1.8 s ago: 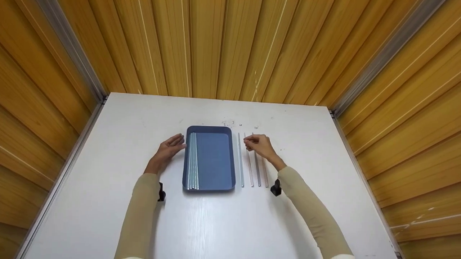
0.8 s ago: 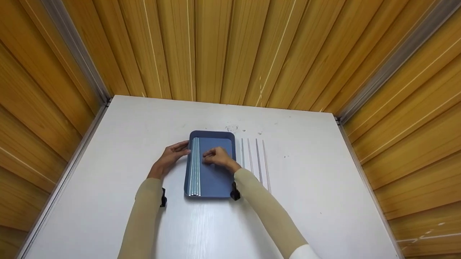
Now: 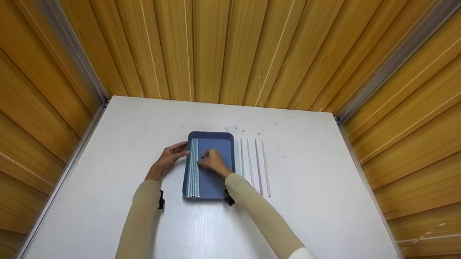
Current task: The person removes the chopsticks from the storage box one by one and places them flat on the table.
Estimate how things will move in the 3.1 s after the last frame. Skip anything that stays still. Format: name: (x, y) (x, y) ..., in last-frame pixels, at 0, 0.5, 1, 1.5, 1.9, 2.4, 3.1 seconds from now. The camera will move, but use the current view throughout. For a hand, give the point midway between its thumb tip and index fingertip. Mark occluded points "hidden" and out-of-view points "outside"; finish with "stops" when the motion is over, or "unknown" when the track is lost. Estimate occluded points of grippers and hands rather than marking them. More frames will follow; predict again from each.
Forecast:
pale green chopstick: (198, 168) (203, 168) (208, 166) (212, 164) (215, 164) (216, 164) (228, 161)
right hand: (203, 162) (204, 163) (209, 163) (214, 162) (216, 161) (217, 162) (229, 157)

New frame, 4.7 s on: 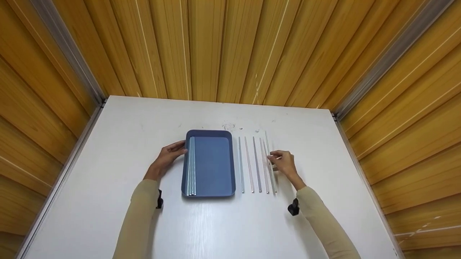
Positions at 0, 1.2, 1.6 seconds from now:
right hand: (272, 157) (273, 161) (267, 148)

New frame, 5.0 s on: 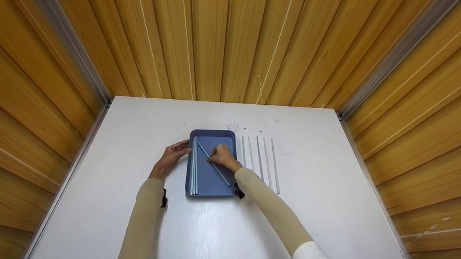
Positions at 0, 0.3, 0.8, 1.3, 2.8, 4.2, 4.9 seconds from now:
light blue chopstick: (212, 161) (214, 161) (215, 162) (215, 158) (233, 154) (278, 161) (284, 164)
right hand: (212, 161) (215, 160) (214, 159) (215, 156) (234, 151) (279, 157) (287, 161)

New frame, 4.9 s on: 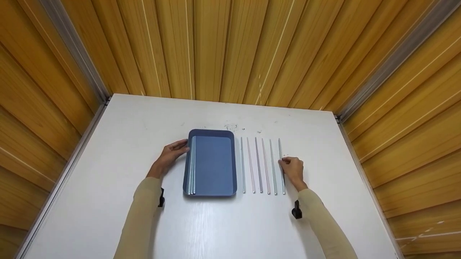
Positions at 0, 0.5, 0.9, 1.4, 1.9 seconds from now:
right hand: (285, 162) (284, 163) (286, 158) (255, 144) (212, 151)

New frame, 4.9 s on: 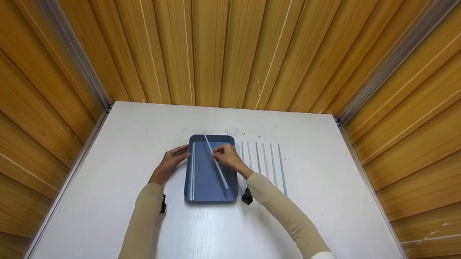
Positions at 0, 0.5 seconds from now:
light blue chopstick: (216, 161) (227, 158)
right hand: (216, 156) (228, 154)

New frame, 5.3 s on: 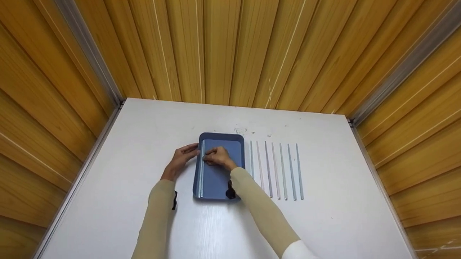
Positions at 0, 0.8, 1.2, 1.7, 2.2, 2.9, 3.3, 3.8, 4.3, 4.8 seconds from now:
light blue chopstick: (202, 169) (206, 168) (209, 168) (213, 169) (217, 167) (222, 161) (227, 157) (237, 156) (254, 155) (272, 155)
right hand: (208, 159) (210, 162) (212, 162) (213, 165) (217, 163) (222, 158) (228, 154) (239, 153) (256, 151) (274, 152)

